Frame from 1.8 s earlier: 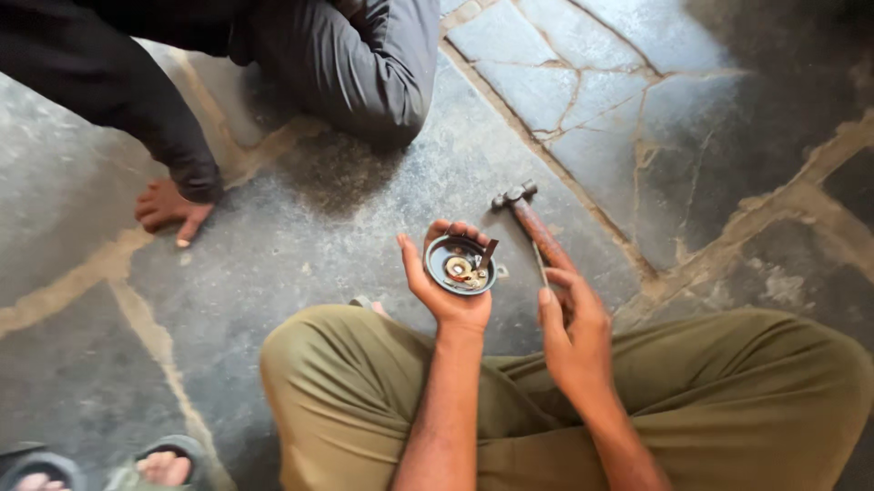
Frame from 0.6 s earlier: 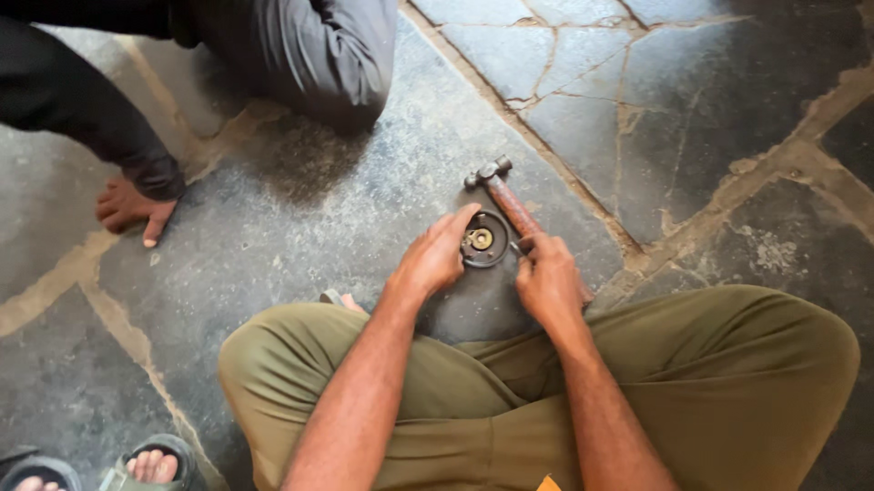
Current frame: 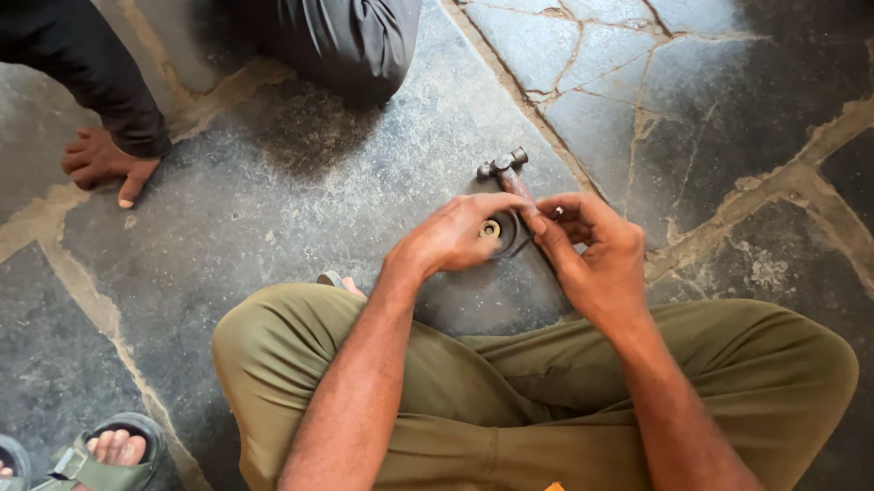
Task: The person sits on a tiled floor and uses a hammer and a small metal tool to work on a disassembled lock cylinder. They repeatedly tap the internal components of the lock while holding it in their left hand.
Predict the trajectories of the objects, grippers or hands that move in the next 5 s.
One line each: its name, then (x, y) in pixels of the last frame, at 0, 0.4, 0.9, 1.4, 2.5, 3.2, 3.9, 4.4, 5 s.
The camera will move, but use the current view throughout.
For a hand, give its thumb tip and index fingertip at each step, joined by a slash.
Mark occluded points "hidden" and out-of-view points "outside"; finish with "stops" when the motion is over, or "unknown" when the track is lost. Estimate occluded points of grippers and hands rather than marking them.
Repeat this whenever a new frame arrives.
round metal lock housing: (493, 230) (493, 230) (491, 231) (491, 228) (488, 234) (496, 243) (498, 253) stops
wooden-handled ball-peen hammer: (531, 217) (531, 217) (531, 217) (531, 217) (531, 217) (531, 217) (548, 205) (568, 208) (602, 166)
thin metal punch: (553, 214) (478, 190) (474, 180) (472, 184) (482, 181) (491, 192) (497, 192) (507, 189) (511, 190)
left hand: (491, 238)/(527, 201) (485, 176)/(487, 169) (490, 196)/(479, 187) (490, 196)/(477, 187) (494, 198)/(489, 195) (503, 206)/(502, 202) (510, 209)/(506, 205) (518, 210)/(514, 204) (522, 211)/(518, 206)
right hand: (540, 218)/(545, 207) (519, 224)/(527, 204) (497, 255)/(502, 246) (496, 255)/(503, 243) (499, 262)/(499, 253) (501, 263)/(502, 257) (552, 221)/(567, 197) (606, 227)/(609, 159) (628, 193)/(637, 133)

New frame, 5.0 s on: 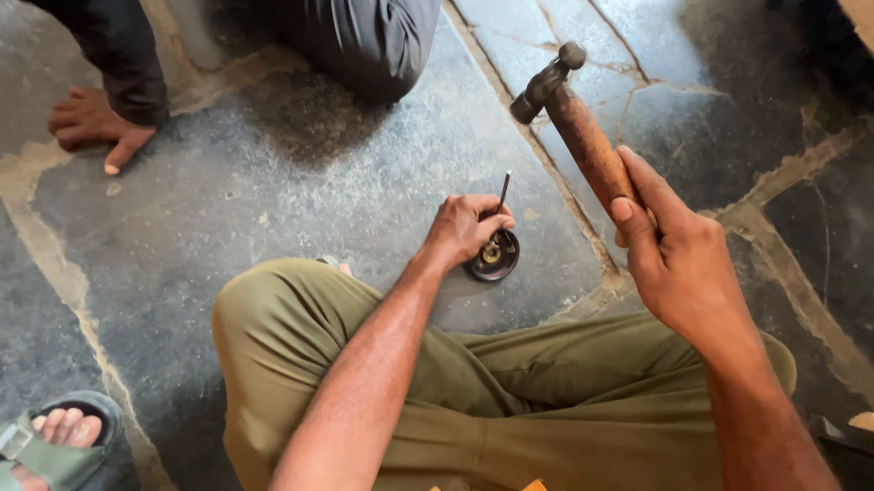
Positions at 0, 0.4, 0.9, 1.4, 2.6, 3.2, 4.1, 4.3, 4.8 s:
round metal lock housing: (492, 254) (492, 254) (492, 254) (492, 254) (475, 248) (518, 224) (492, 240) (490, 239) (494, 232)
wooden-handled ball-peen hammer: (605, 169) (581, 194) (576, 200) (561, 186) (539, 204) (553, 212) stops
thin metal punch: (501, 200) (502, 201) (503, 206) (459, 161) hidden hidden (513, 215) (518, 210) (510, 252)
left hand: (511, 221)/(507, 216) (510, 221)/(506, 217) (510, 226)/(506, 221) (475, 182)/(471, 186) (488, 246)/(468, 200) (522, 228)/(483, 192) (487, 273)/(469, 211) (486, 271)/(472, 207) (492, 270)/(480, 201)
right hand: (618, 202)/(628, 151) (592, 221)/(598, 174) (596, 219)/(604, 169) (562, 218)/(579, 190) (516, 209)/(523, 220) (501, 188)/(512, 161) (507, 233)/(494, 240) (517, 229)/(512, 233) (525, 274)/(520, 255)

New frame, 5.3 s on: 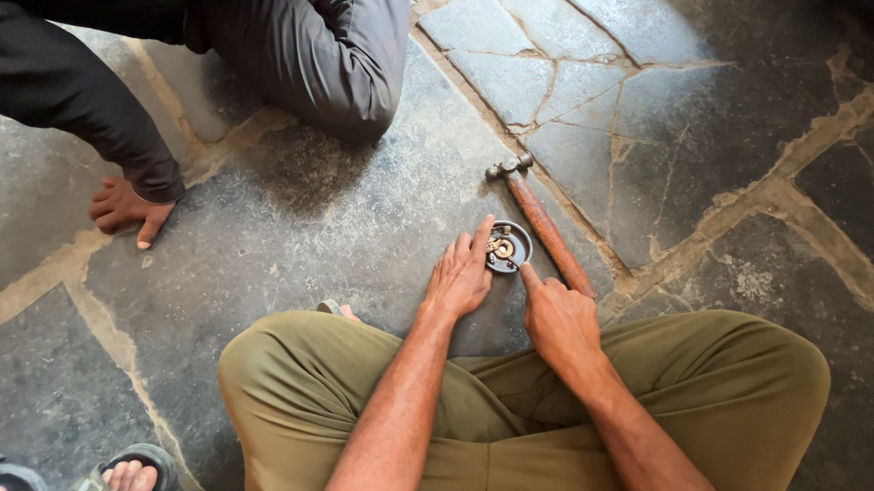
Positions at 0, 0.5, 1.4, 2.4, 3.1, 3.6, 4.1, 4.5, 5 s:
round metal lock housing: (504, 247) (500, 250) (496, 251) (488, 246) (476, 254) (482, 255) (488, 257) stops
thin metal punch: (518, 266) (512, 268) (510, 269) (498, 267) (521, 251) (514, 253) (475, 219) (485, 229) (483, 235)
left hand: (484, 269)/(488, 214) (518, 280)/(482, 214) (511, 273)/(475, 218) (500, 271)/(476, 216) (464, 300)/(442, 219) (495, 252)/(505, 238) (484, 231)/(478, 222) (487, 242)/(486, 231) (485, 244)/(486, 234)
right hand: (536, 294)/(526, 266) (530, 285)/(521, 269) (529, 287)/(519, 271) (503, 277)/(503, 264) (535, 258)/(534, 243) (518, 259)/(536, 228) (510, 263)/(512, 246) (510, 264)/(515, 248) (512, 266)/(518, 250)

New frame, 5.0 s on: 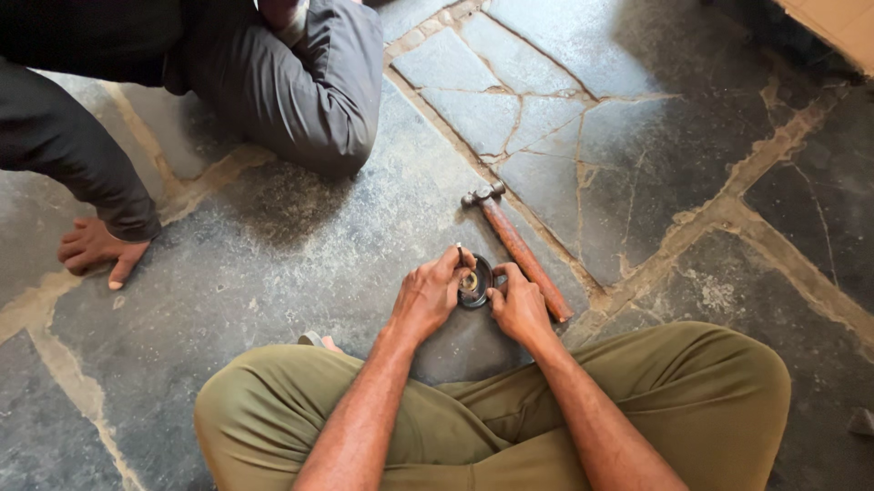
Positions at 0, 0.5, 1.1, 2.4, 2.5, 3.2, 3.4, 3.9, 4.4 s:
wooden-handled ball-peen hammer: (519, 251) (515, 247) (564, 241) (553, 296) (557, 292) (557, 301) (553, 302) (552, 301) (537, 311)
thin metal punch: (462, 261) (469, 259) (489, 258) (480, 254) (481, 254) (463, 250) (472, 252) (482, 256) (497, 269)
left hand: (464, 270)/(465, 259) (470, 270)/(469, 261) (480, 271)/(481, 261) (478, 266)/(476, 256) (478, 267)/(475, 257) (464, 265)/(463, 254) (466, 270)/(473, 259) (478, 273)/(478, 261) (487, 280)/(491, 269)
right hand: (492, 290)/(497, 274) (508, 267)/(522, 240) (562, 270)/(579, 236) (564, 330)/(594, 263) (568, 329)/(597, 262) (567, 338)/(596, 272) (564, 338)/(591, 275) (563, 338)/(591, 274) (557, 353)/(572, 281)

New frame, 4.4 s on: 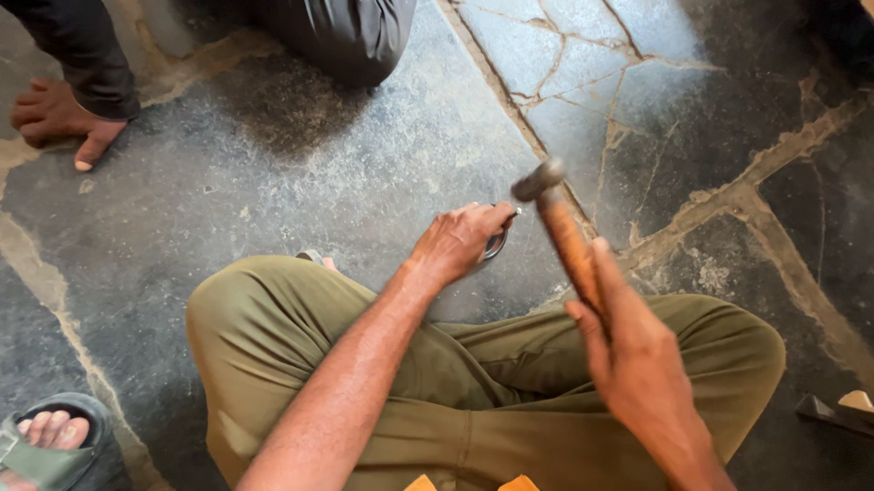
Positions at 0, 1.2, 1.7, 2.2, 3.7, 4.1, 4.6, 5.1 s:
wooden-handled ball-peen hammer: (576, 259) (591, 264) (580, 265) (601, 273) (581, 277) (650, 304) (635, 297) (647, 291)
thin metal punch: (509, 218) (493, 208) (505, 218) (506, 223) (506, 232) stops
left hand: (496, 228)/(504, 216) (490, 220)/(488, 213) (494, 229)/(497, 219) (493, 233)/(498, 222) (489, 240)/(499, 231) (489, 241)/(497, 232) stops
right hand: (571, 307)/(604, 237) (580, 308)/(622, 249) (572, 312)/(609, 248) (588, 333)/(637, 268) (572, 326)/(611, 264) (618, 344)/(695, 291) (604, 343)/(674, 287) (617, 340)/(692, 283)

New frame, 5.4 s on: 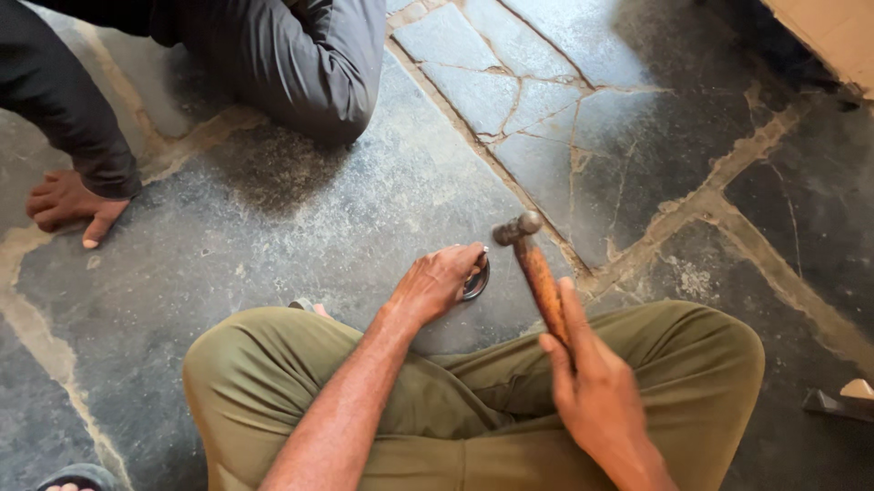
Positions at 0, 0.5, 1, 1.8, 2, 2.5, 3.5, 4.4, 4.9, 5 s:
round metal lock housing: (472, 278) (472, 278) (472, 278) (472, 278) (472, 278) (472, 278) (467, 248) stops
wooden-handled ball-peen hammer: (548, 296) (540, 298) (543, 296) (562, 186) (520, 194) (503, 233) stops
thin metal punch: (481, 258) (482, 259) (481, 259) (477, 252) (467, 253) (465, 240) (496, 242) (510, 236) (502, 240) (500, 243)
left hand: (471, 267)/(475, 260) (469, 268)/(475, 260) (467, 272)/(475, 262) (466, 268)/(474, 259) (462, 258)/(466, 254) (464, 250)/(465, 243) (453, 275)/(458, 232) (456, 276)/(455, 232) (458, 274)/(463, 235) (464, 271)/(470, 233)
right hand: (545, 338)/(570, 276) (535, 339)/(560, 274) (541, 338)/(567, 272) (551, 229)/(585, 175) (519, 217)/(538, 175) (501, 251)/(514, 230) (524, 222)/(521, 241) (492, 228)/(505, 236) (485, 235)/(496, 238) (483, 238)/(494, 240)

